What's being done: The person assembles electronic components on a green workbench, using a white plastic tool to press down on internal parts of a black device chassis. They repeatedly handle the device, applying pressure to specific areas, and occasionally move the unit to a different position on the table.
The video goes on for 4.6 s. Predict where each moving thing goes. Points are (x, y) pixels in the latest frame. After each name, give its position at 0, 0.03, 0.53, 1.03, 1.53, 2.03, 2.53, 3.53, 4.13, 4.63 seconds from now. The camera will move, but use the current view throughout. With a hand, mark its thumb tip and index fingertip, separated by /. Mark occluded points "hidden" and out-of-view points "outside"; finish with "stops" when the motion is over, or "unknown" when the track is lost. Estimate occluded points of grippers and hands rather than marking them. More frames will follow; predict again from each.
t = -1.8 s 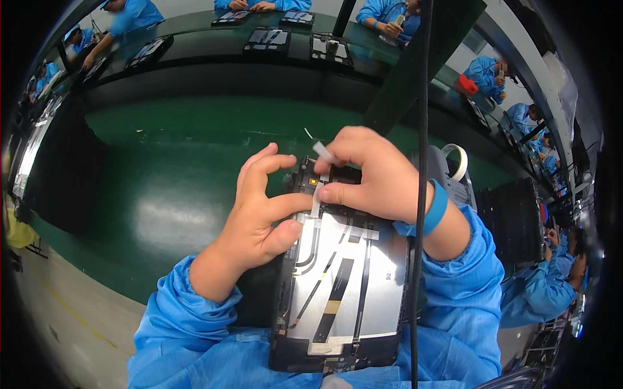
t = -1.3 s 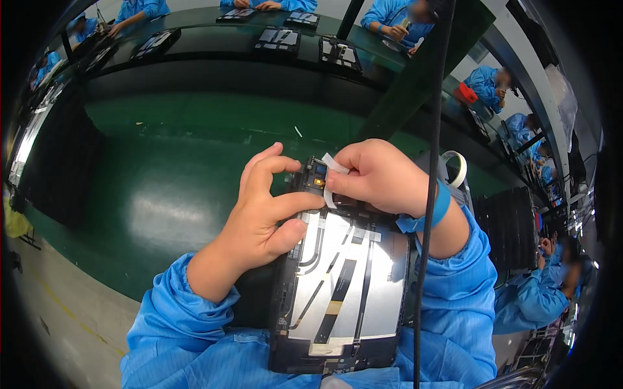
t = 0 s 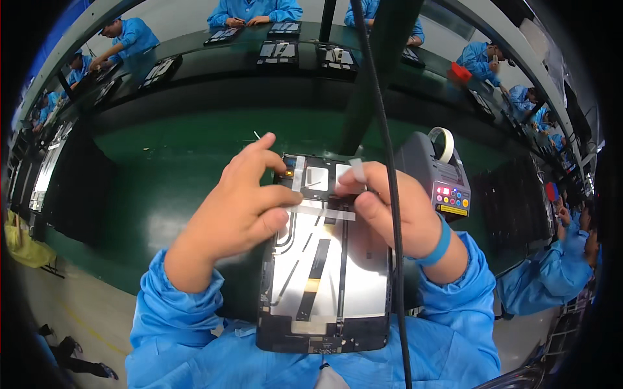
white tape strip: (358, 171) (364, 181) (399, 274) (416, 160) (375, 151) (366, 198) (365, 197) (379, 152) (364, 195) (367, 197)
left hand: (294, 228)/(293, 199) (297, 231)/(293, 199) (372, 286)/(369, 272) (363, 228)/(380, 200) (354, 222)/(363, 197) (349, 214)/(362, 190) (349, 213)/(365, 190) (360, 188)/(353, 181) (358, 187)/(356, 177) (361, 186)/(362, 175)
right hand: (347, 217)/(340, 196) (353, 221)/(346, 205) (389, 270)/(392, 262) (412, 185)/(410, 171) (373, 190)/(371, 164) (372, 191)/(371, 188) (373, 192)/(376, 191) (371, 185)/(373, 160) (370, 191)/(375, 191) (373, 192)/(380, 193)

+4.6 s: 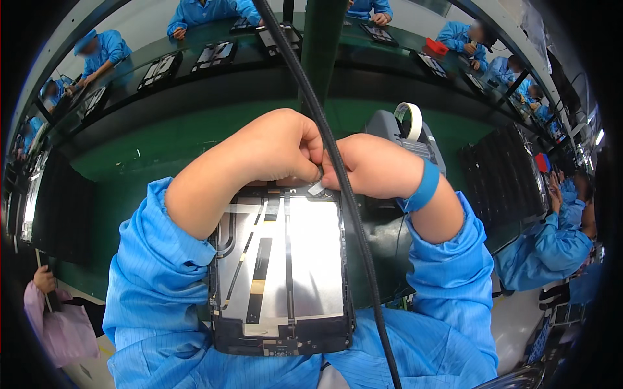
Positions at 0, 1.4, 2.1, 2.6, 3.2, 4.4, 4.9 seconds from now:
black tablet chassis with silver panel: (279, 249) (191, 240) (176, 230) stops
white tape strip: hidden (123, 172) (153, 191) stops
white tape strip: (316, 188) hidden (192, 188) stops
white tape strip: hidden hidden (405, 220) (246, 272) (239, 261) (233, 184) (223, 211)
white tape strip: hidden hidden (415, 216) (357, 221) (256, 227) (236, 151) (209, 183)
left hand: (308, 177)/(309, 165) (131, 241)/(125, 173) (160, 230)/(150, 197) (261, 286)/(251, 277) (252, 268)/(245, 258) (231, 224)/(230, 204) (232, 223)/(235, 202)
right hand: (325, 182)/(335, 181) (322, 288)/(341, 200) (403, 227)/(397, 233) (272, 269)/(273, 260) (270, 264)/(261, 225) (256, 187)/(247, 156) (243, 194)/(217, 174)

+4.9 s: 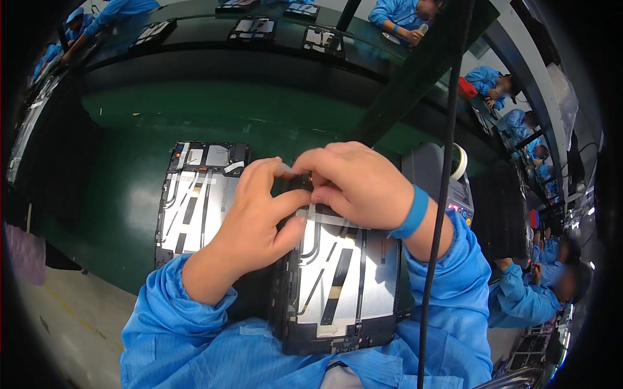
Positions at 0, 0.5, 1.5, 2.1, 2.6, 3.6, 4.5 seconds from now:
white tape strip: (311, 209) (312, 198) (319, 182) (321, 193) (333, 187) hidden hidden
white tape strip: (285, 170) (343, 131) (322, 138) (321, 172) (337, 290) (417, 207) hidden
left hand: (294, 219)/(305, 198) (292, 221)/(302, 200) (291, 219)/(307, 198) (291, 217)/(309, 197) (330, 284)/(336, 269) (383, 202)/(381, 190) (359, 212)/(374, 201)
right hand: (318, 192)/(303, 165) (334, 172)/(339, 147) (327, 177)/(331, 144) (351, 195)/(331, 175) (347, 287)/(342, 274) (409, 214)/(406, 211) (399, 216)/(407, 193)

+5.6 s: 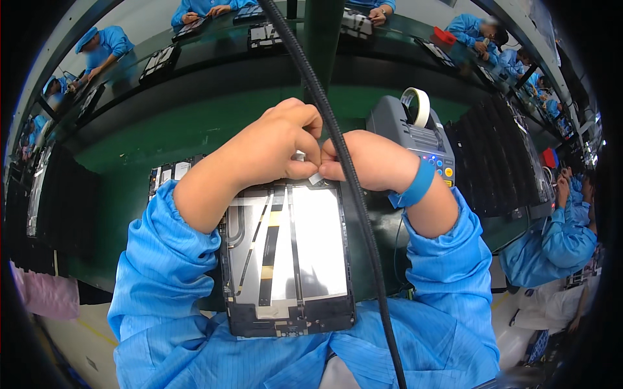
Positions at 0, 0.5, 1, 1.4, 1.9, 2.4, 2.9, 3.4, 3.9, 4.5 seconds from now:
black tablet chassis with silver panel: (286, 243) (286, 243) (286, 243) (286, 243) (243, 244) (166, 216) (175, 219) (174, 208) (166, 200) (166, 200)
white tape strip: hidden hidden hidden hidden (180, 172) (139, 167) (147, 177) hidden hidden (149, 160)
white tape strip: (315, 178) (319, 177) (322, 174) (315, 176) (279, 174) (188, 168) (194, 175) hidden hidden (187, 154)
white tape strip: hidden hidden hidden hidden (413, 200) (413, 200) (413, 200) (416, 195) (370, 212) (228, 254)
white tape strip: hidden hidden hidden hidden (419, 200) (419, 200) (419, 200) (422, 196) (381, 206) (237, 236)
left hand: (306, 170)/(308, 162) (299, 182)/(298, 178) (283, 199)/(301, 183) (289, 220)/(294, 170) (200, 279)/(188, 207) (140, 221)/(139, 188) (148, 233)/(144, 201) (182, 294)/(183, 234) (209, 293)/(196, 235) (250, 257)/(240, 236)
right hand: (322, 172)/(328, 172) (328, 173)/(336, 171) (339, 167)/(358, 166) (354, 204)/(360, 169) (293, 310)/(320, 209) (313, 300)/(307, 267) (402, 234)/(408, 221) (415, 196)/(403, 198) (354, 267)/(353, 264) (275, 250)/(276, 235)

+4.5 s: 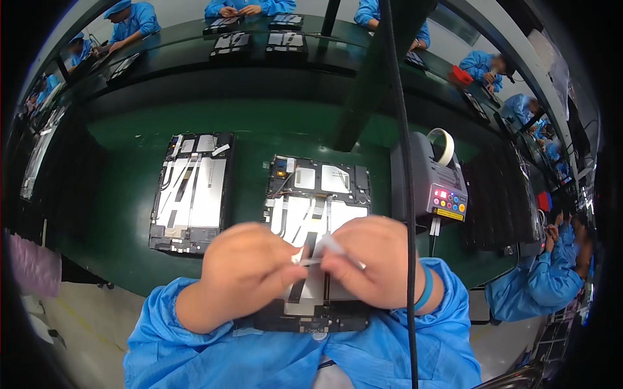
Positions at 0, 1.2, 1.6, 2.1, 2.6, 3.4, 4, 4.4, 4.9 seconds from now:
white tape strip: (310, 261) (290, 188) (285, 193) (297, 183) (295, 182) (289, 178) stops
white tape strip: (333, 244) (282, 170) (291, 157) (292, 157) (295, 158) (299, 163) (289, 161) (328, 267) (383, 252)
left hand: (295, 265)/(291, 243) (269, 208)/(280, 190) (270, 209)/(281, 191) (270, 209)/(282, 191) (267, 205)/(280, 188) (268, 204)/(279, 185) (270, 207)/(284, 190) (312, 280)/(313, 267) (295, 211)/(291, 178)
right hand: (327, 260)/(331, 246) (299, 180)/(297, 173) (298, 179)/(299, 168) (296, 168)/(309, 174) (297, 172)/(310, 175) (318, 190)/(298, 174) (308, 183)/(299, 172) (323, 276)/(324, 256) (379, 250)/(378, 256)

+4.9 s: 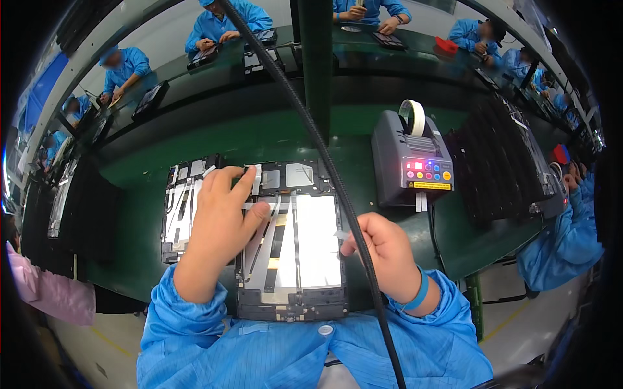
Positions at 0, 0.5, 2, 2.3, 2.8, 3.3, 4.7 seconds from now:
black tablet chassis with silver panel: (290, 238) (290, 238) (290, 238) (290, 238) (290, 238) (290, 238) (186, 208)
white tape strip: (257, 180) hidden hidden hidden hidden hidden (166, 169)
white tape strip: (342, 235) (358, 190) (313, 188) (315, 187) (319, 185) (322, 183) (205, 165)
left hand: (265, 211)/(256, 182) (315, 215)/(322, 175) (299, 199)/(308, 185) (310, 187)/(308, 186) (312, 194)/(311, 184) (291, 205)/(302, 173) (158, 221)/(154, 191)
right hand: (347, 235)/(349, 241) (357, 212)/(358, 196) (327, 177)/(328, 178) (323, 182)/(333, 182) (322, 184)/(335, 181) (341, 184)/(354, 169) (365, 269)/(368, 247)

